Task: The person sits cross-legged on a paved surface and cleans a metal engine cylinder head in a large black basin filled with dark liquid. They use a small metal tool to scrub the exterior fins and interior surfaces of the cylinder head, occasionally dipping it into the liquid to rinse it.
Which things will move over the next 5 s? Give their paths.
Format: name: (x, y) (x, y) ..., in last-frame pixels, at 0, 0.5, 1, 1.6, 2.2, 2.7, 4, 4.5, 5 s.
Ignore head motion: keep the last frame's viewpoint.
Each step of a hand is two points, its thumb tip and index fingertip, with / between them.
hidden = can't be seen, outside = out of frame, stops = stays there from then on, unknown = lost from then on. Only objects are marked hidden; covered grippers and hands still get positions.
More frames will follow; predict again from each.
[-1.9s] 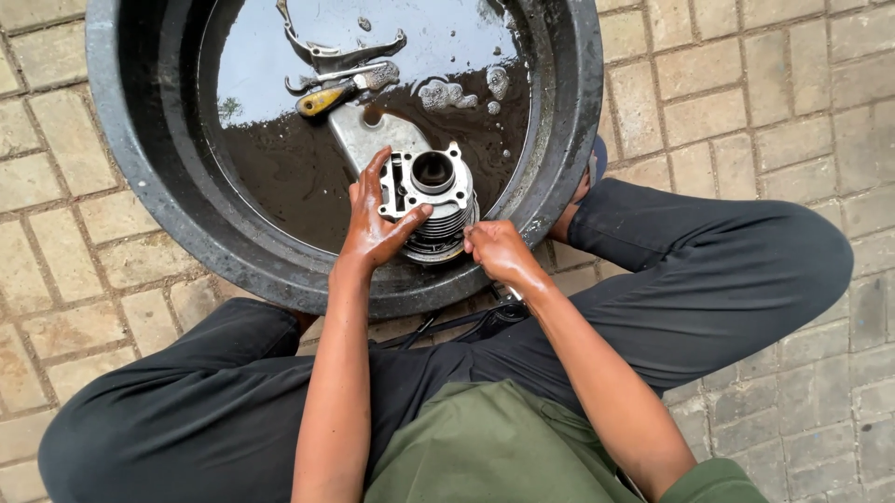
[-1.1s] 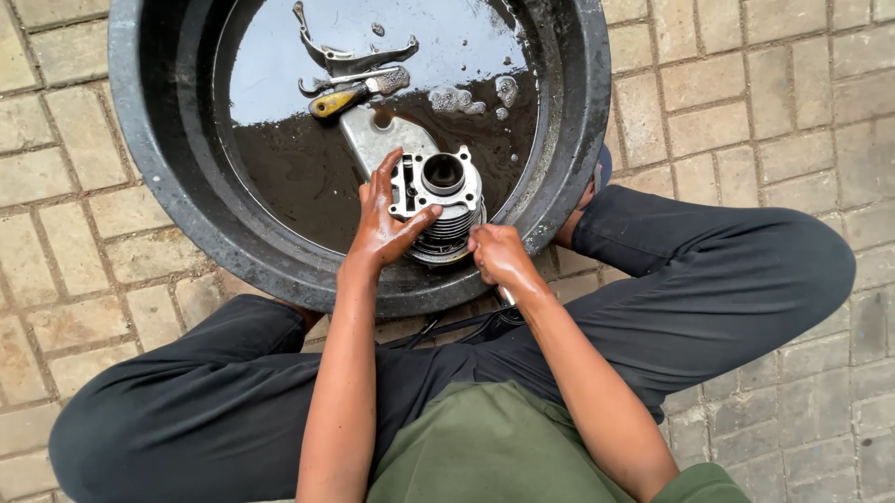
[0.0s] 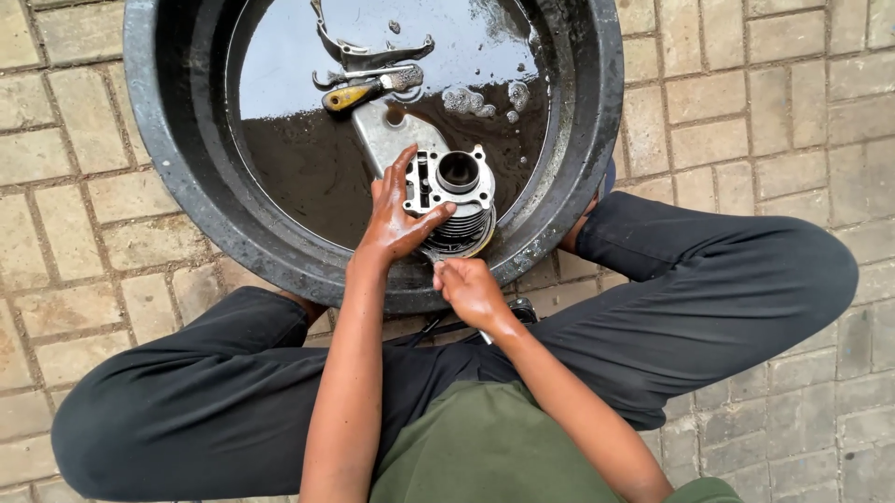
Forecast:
thin silver-white scrubbing tool: (460, 299) (481, 274) (480, 279) (496, 274) (497, 273) (497, 283) (491, 277) (493, 273) (508, 266)
right hand: (443, 270)/(435, 288) (455, 239)/(451, 255) (476, 237)/(465, 248) (488, 239)/(476, 249) (490, 236)/(479, 248) (488, 247)/(478, 261) (473, 237)/(466, 253) (477, 234)/(471, 249) (490, 228)/(484, 243)

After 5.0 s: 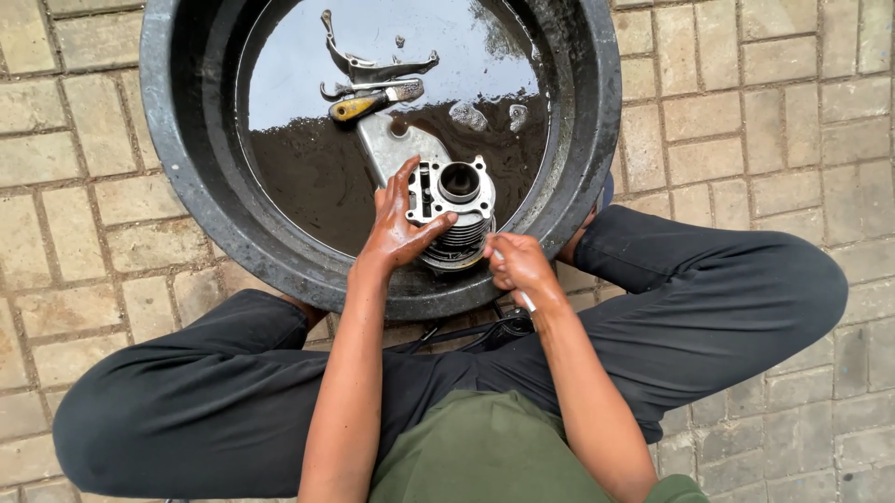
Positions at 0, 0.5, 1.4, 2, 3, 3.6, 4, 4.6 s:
thin silver-white scrubbing tool: (509, 274) (514, 263) (509, 272) (488, 284) (469, 291) (438, 291) (453, 294) (511, 261)
right hand: (492, 236)/(486, 251) (500, 226)/(493, 242) (491, 236)/(486, 252) (469, 242)/(463, 261) (462, 243)/(453, 266) (438, 247)/(424, 264) (451, 246)/(439, 262) (512, 230)/(500, 232)

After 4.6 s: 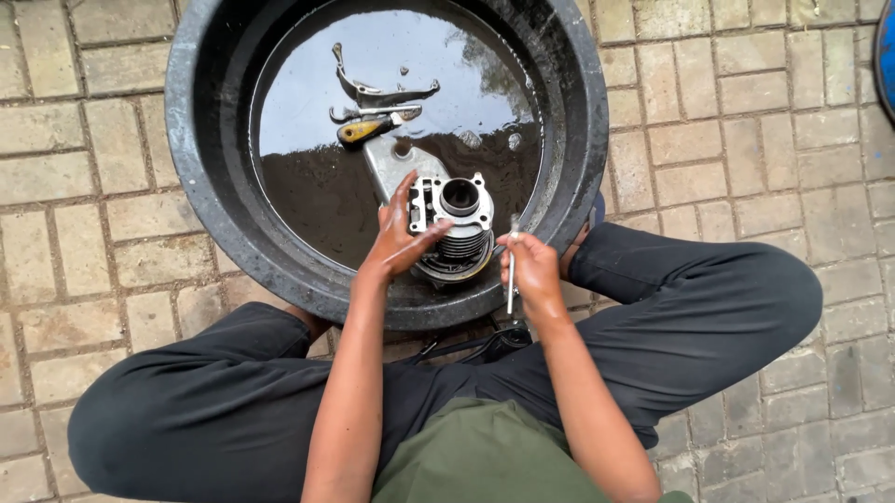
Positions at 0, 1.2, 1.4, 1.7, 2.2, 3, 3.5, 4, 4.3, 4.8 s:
finned metal engine cylinder: (454, 217) (486, 146) (490, 125) (469, 136) (456, 119) (480, 157) (492, 148) (487, 158) (487, 188) (504, 122)
thin silver-white scrubbing tool: (512, 268) (533, 143) (530, 119) (514, 152) (513, 165) (513, 182) (522, 174) (514, 189) (520, 209) (538, 127)
left hand: (454, 224)/(415, 173) (497, 135)/(446, 104) (495, 117)/(461, 87) (455, 130)/(442, 111) (438, 116)/(424, 95) (479, 150)/(453, 130) (495, 136)/(469, 115) (490, 161)/(466, 125) (490, 157)/(453, 166) (501, 139)/(488, 94)
right hand: (513, 239)/(501, 241) (510, 148)/(531, 132) (506, 130)/(530, 117) (525, 110)/(516, 130) (505, 153)/(499, 165) (501, 148)/(501, 159) (497, 146)/(507, 157) (498, 177)/(507, 175) (496, 158)/(501, 192) (512, 140)/(531, 118)

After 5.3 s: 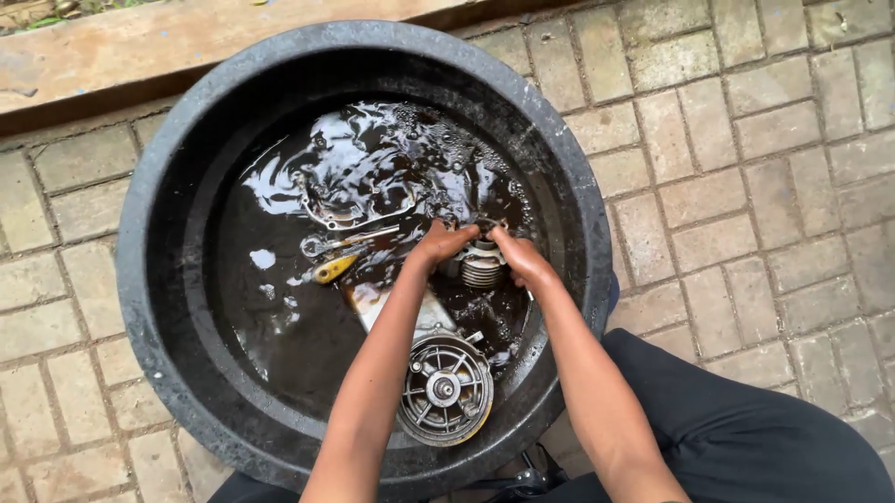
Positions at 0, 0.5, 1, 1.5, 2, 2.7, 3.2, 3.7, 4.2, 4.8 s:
finned metal engine cylinder: (480, 254) (470, 224) (453, 289) (430, 306) (424, 304) (423, 313) (427, 310) (428, 296) (430, 292) (446, 318)
thin silver-white scrubbing tool: (522, 217) (521, 245) (519, 287) hidden hidden hidden hidden hidden hidden hidden
left hand: (478, 220)/(438, 223) (481, 294)/(438, 216) (455, 380)/(409, 311) (440, 387)/(385, 354) (434, 394)/(371, 349) (440, 407)/(370, 362) (444, 405)/(372, 362) (433, 372)/(370, 322) (421, 307)/(385, 265) (428, 316)/(411, 274)
right hand: (491, 228)/(500, 250) (495, 265)/(513, 207) (476, 351)/(491, 278) (451, 390)/(459, 295) (446, 373)/(444, 275) (447, 384)/(441, 289) (449, 382)/(445, 291) (439, 348)/(452, 270) (438, 312)/(451, 291) (463, 329)/(474, 328)

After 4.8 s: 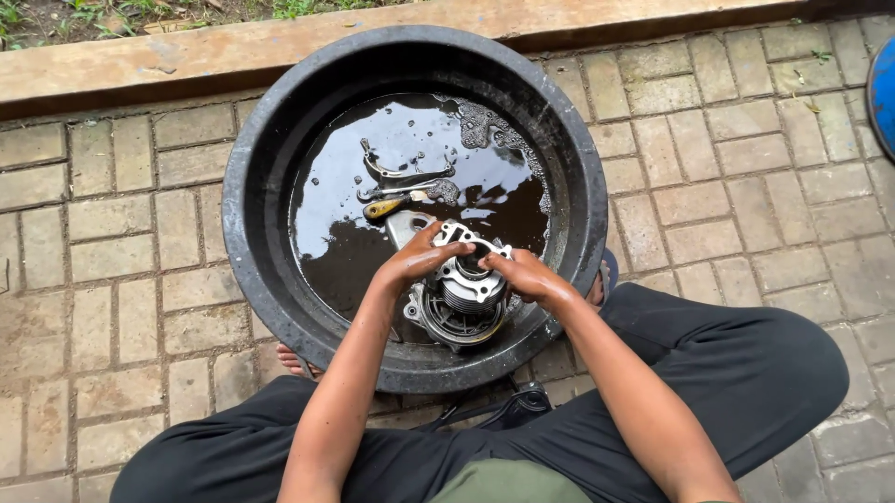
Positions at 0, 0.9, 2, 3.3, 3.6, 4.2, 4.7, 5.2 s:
finned metal engine cylinder: (470, 275) (467, 289) (469, 286) (465, 304) stops
left hand: (460, 248)/(448, 233) (463, 259)/(450, 245) (450, 257)/(444, 242) (444, 348)/(447, 349) (444, 351)/(447, 351) (437, 317)/(405, 292) (441, 308)/(428, 294) (442, 307)/(428, 298)
right hand: (487, 255)/(493, 270) (488, 261)/(493, 289) (496, 249)/(502, 284) (457, 354)/(451, 356) (457, 355)/(451, 359) (459, 359)/(453, 363) (452, 357)/(442, 359) (462, 352)/(454, 359)

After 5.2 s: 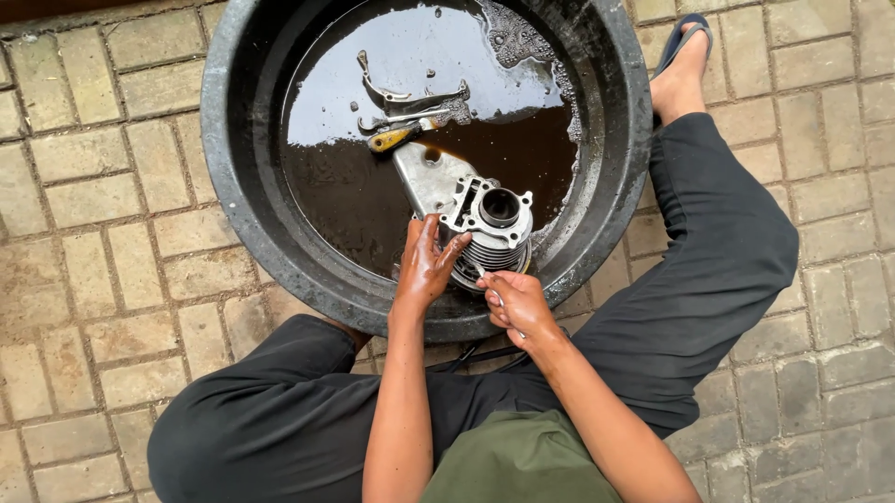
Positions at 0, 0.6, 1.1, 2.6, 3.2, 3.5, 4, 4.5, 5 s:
thin silver-white scrubbing tool: (496, 298) (504, 310) (509, 311) (488, 299) (490, 301) (491, 299) (494, 292) (485, 283) (485, 286)
left hand: (470, 233)/(451, 220) (469, 236)/(447, 222) (466, 241)/(444, 222) (487, 305)/(489, 292) (485, 306)/(489, 291) (481, 301)/(485, 290) (481, 292)/(482, 286) (478, 285)/(482, 274) (481, 284)/(482, 281)
right hand: (488, 276)/(480, 282) (496, 283)/(487, 289) (501, 292)/(491, 302) (492, 302)/(500, 321) (497, 306)/(505, 324) (497, 302)/(504, 324) (503, 301)/(497, 308) (497, 288)/(482, 280) (495, 293)/(483, 299)

